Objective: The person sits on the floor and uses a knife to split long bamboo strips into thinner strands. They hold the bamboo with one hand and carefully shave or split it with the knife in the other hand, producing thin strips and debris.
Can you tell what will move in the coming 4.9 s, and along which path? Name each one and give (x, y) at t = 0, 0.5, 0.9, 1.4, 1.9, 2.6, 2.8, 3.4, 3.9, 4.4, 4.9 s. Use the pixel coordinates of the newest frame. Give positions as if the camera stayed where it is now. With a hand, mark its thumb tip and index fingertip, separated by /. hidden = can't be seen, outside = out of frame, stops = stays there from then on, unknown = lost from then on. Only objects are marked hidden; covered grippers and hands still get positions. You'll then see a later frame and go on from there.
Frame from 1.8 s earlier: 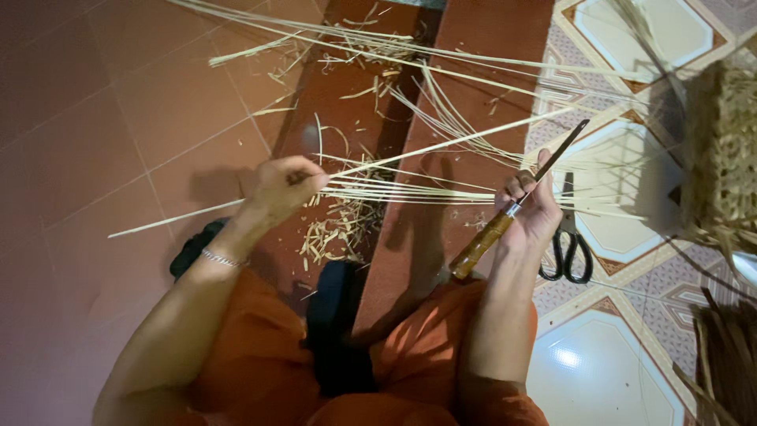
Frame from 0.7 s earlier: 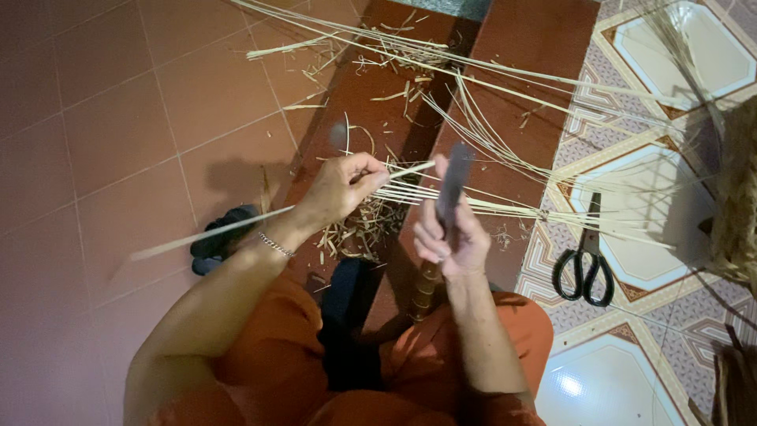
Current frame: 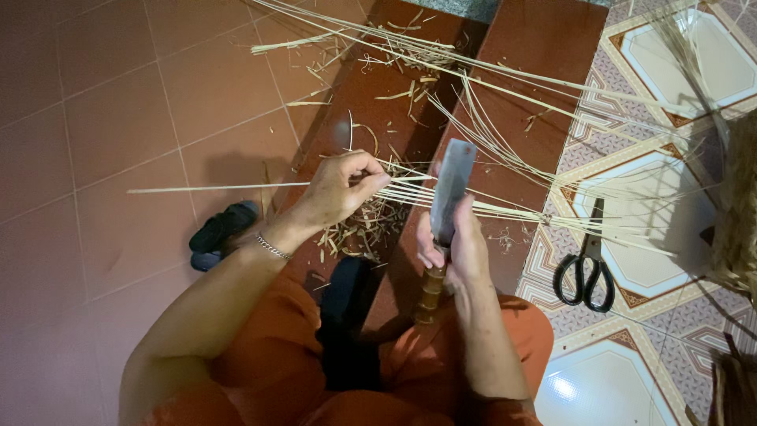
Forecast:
knife with wooden handle: (441, 234) (425, 237) (433, 242) (431, 246) (432, 247) (434, 249) (431, 248) (426, 248) (424, 246) (430, 241) (430, 244)
long thin bamboo strip: (284, 185) (289, 189) (296, 179) (297, 179) (298, 177) (294, 177) (292, 180) (288, 188) (291, 188) (310, 210) (314, 208)
left hand: (386, 180)/(380, 184) (400, 191)/(399, 188) (402, 197)/(401, 194) (403, 202)/(400, 200) (404, 204)/(401, 203) (408, 204)/(403, 204) (407, 204)/(400, 205) (403, 205)/(395, 209) (404, 207)/(396, 211) (409, 205)/(407, 207) (410, 208)/(406, 214)
right hand: (473, 194)/(429, 189) (449, 207)/(413, 191) (455, 218)/(418, 189) (453, 228)/(417, 197) (454, 230)/(415, 201) (457, 230)/(418, 205) (455, 230)/(417, 207) (449, 227)/(413, 205) (448, 223)/(417, 209) (456, 223)/(415, 195) (457, 229)/(414, 202)

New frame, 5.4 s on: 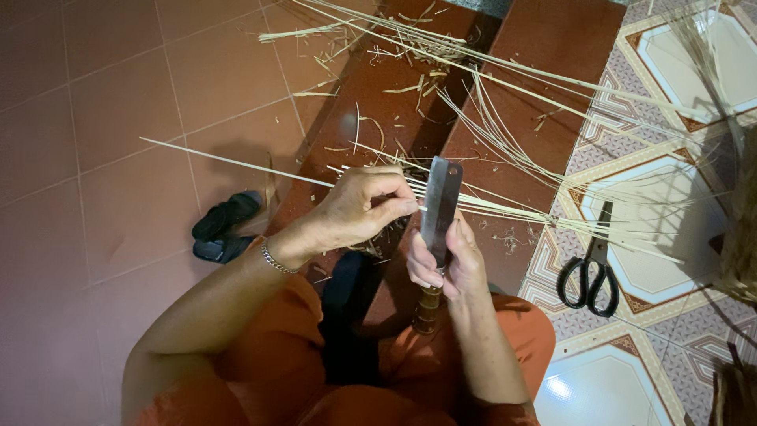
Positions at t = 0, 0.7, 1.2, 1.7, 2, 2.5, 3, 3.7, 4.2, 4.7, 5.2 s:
knife with wooden handle: (434, 245) (443, 244) (436, 245) (459, 240) (450, 242) (440, 241) (454, 240) (464, 233) (431, 238) (437, 235) (454, 234)
long thin bamboo strip: (290, 175) (299, 184) (287, 178) (313, 193) (329, 198) (341, 198) (347, 197) (368, 191) (405, 202) (433, 199) (472, 197)
left hand: (415, 207)/(406, 206) (408, 204)/(398, 208) (415, 210)/(400, 209) (406, 208)/(403, 209) (410, 211)/(404, 214) (413, 207)/(413, 211) (407, 203)/(400, 207) (393, 195)/(389, 198) (412, 203)/(409, 206) (400, 199)/(393, 204) (396, 195)/(387, 200)
right hand: (461, 224)/(426, 203) (470, 225)/(416, 200) (467, 221)/(418, 207) (488, 221)/(444, 199) (471, 226)/(418, 209) (469, 220)/(425, 205) (475, 215)/(418, 207) (494, 206)/(443, 191) (457, 209)/(412, 192) (466, 203)/(414, 192) (480, 202)/(436, 190)

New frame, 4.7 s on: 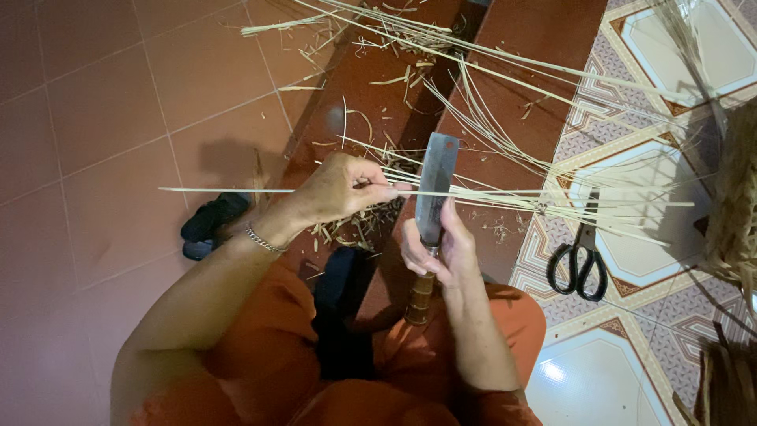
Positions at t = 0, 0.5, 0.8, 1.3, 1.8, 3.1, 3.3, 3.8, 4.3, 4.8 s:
knife with wooden handle: (428, 228) (445, 226) (446, 226) (417, 232) (446, 222) (403, 242) (397, 243) (373, 251) (420, 218) (473, 219)
long thin bamboo strip: (423, 193) (462, 190) (467, 188) (486, 195) (493, 177) (500, 89) (484, 80) (350, 71) (388, 59) (559, 154)
thin bamboo strand: hidden hidden hidden hidden hidden hidden hidden hidden (364, 65) (519, 131)
left hand: (391, 194)/(384, 199) (386, 190)/(378, 195) (386, 188)/(375, 193) (402, 191)/(385, 198) (383, 185)/(368, 193) (405, 168)/(397, 164) (398, 164)/(390, 160) (348, 94)/(350, 104) (347, 116)/(354, 112) (431, 188)/(434, 190)
right hand: (456, 196)/(404, 186) (470, 194)/(426, 183) (475, 194)/(419, 179) (440, 200)/(393, 204) (472, 188)/(422, 176) (392, 189)/(373, 198) (388, 190)/(368, 189) (353, 218)/(356, 216) (417, 197)/(411, 191) (482, 206)/(478, 171)

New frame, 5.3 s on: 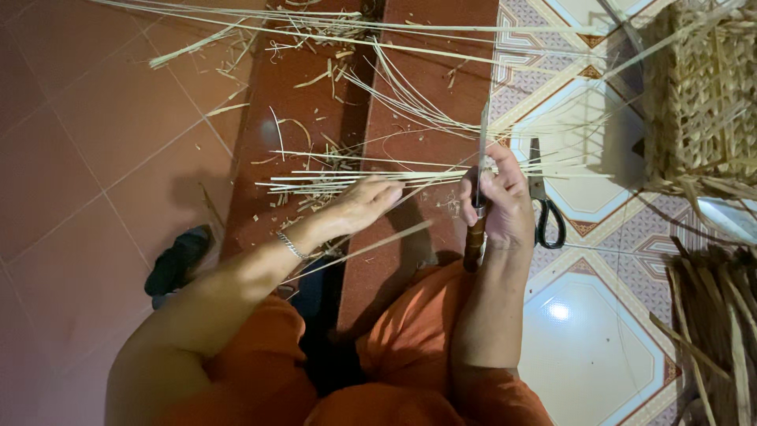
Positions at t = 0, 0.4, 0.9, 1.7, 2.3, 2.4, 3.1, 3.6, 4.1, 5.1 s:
knife with wooden handle: (478, 189) (470, 182) (390, 203) (429, 189) (384, 205) (398, 198) (444, 185) (475, 181) (460, 180) (401, 191)
long thin bamboo strip: (556, 104) (517, 107) (504, 94) (412, 161) (361, 179) (352, 181) (313, 190) (289, 194) (287, 179) (332, 191)
thin bamboo strand: (378, 244) (485, 246) stops
left hand: (401, 192)/(408, 191) (373, 183)/(380, 177) (361, 184)/(362, 188) (315, 200)/(319, 198) (329, 195)/(334, 194) (322, 196)/(326, 197) (276, 204)/(280, 205) (263, 207)/(268, 206) (286, 184)/(289, 184) (311, 200)/(322, 203)
right hand: (486, 174)/(485, 148) (475, 159)/(473, 133) (389, 187)/(382, 171) (432, 174)/(428, 157) (383, 191)/(379, 175) (397, 185)/(391, 169) (447, 169)/(446, 153) (480, 160)/(483, 145) (464, 163)/(464, 147) (400, 177)/(393, 161)

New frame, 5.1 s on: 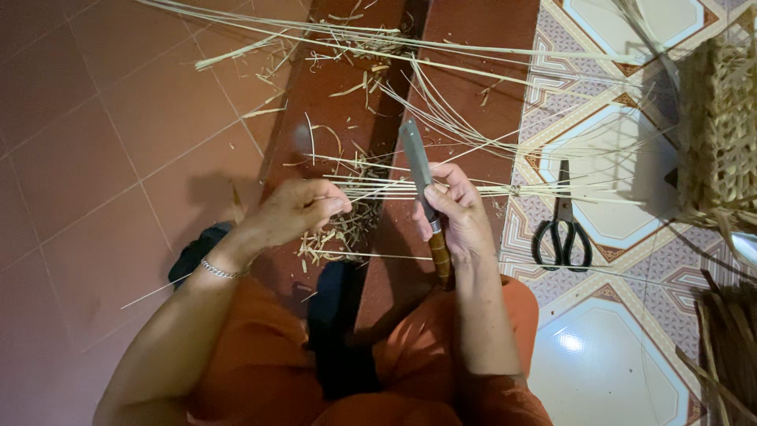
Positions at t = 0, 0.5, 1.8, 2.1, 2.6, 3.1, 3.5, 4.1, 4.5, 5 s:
knife with wooden handle: (428, 202) (454, 199) (469, 195) (443, 195) (394, 207) (414, 207) (391, 216) (409, 207) (424, 200) (451, 198)
long thin bamboo strip: (361, 198) (339, 202) (286, 212) (255, 193) (257, 109) (397, 132) (498, 127) (507, 131) (517, 122) (509, 143)
left hand: (340, 204)/(349, 208) (328, 207)/(331, 214) (327, 199)/(328, 202) (325, 177)/(325, 172) (335, 147)/(341, 144) (353, 180)/(362, 175) (363, 192)/(372, 182) (352, 200)/(354, 199) (348, 204)/(352, 204) (328, 205)/(326, 204)
right hand: (428, 189)/(423, 172) (459, 184)/(456, 167) (474, 179)/(468, 149) (448, 178)/(444, 151) (394, 196)/(393, 157) (411, 196)/(403, 155) (389, 201)/(380, 180) (409, 196)/(405, 175) (424, 187)/(419, 169) (453, 179)/(454, 160)

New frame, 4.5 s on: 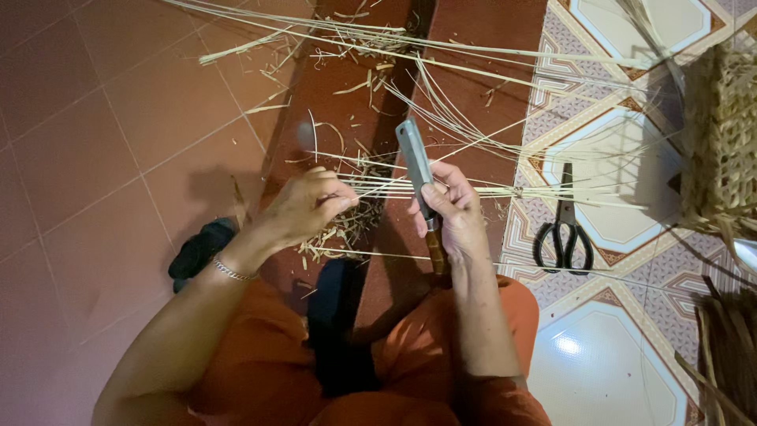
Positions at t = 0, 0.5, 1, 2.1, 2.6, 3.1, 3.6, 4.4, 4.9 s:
knife with wooden handle: (426, 199) (453, 197) (420, 202) (456, 194) (434, 201) (461, 194) (556, 210) (595, 229) (594, 219)
long thin bamboo strip: (520, 122) (514, 142) (476, 147) (401, 171) (340, 195) (328, 195) (324, 188) (506, 134) (547, 118)
left hand: (350, 201)/(354, 202) (330, 202)/(328, 202) (342, 201)/(348, 188) (316, 194)/(317, 195) (332, 197)/(335, 198) (319, 198)/(322, 196) (315, 187)/(317, 184) (496, 134)/(505, 135) (566, 226)/(571, 226)
right hand: (426, 186)/(422, 167) (455, 178)/(456, 159) (418, 183)/(417, 164) (463, 173)/(466, 155) (435, 181)/(436, 165) (469, 175)/(472, 159) (584, 192)/(590, 185) (641, 222)/(630, 218) (628, 215)/(611, 213)

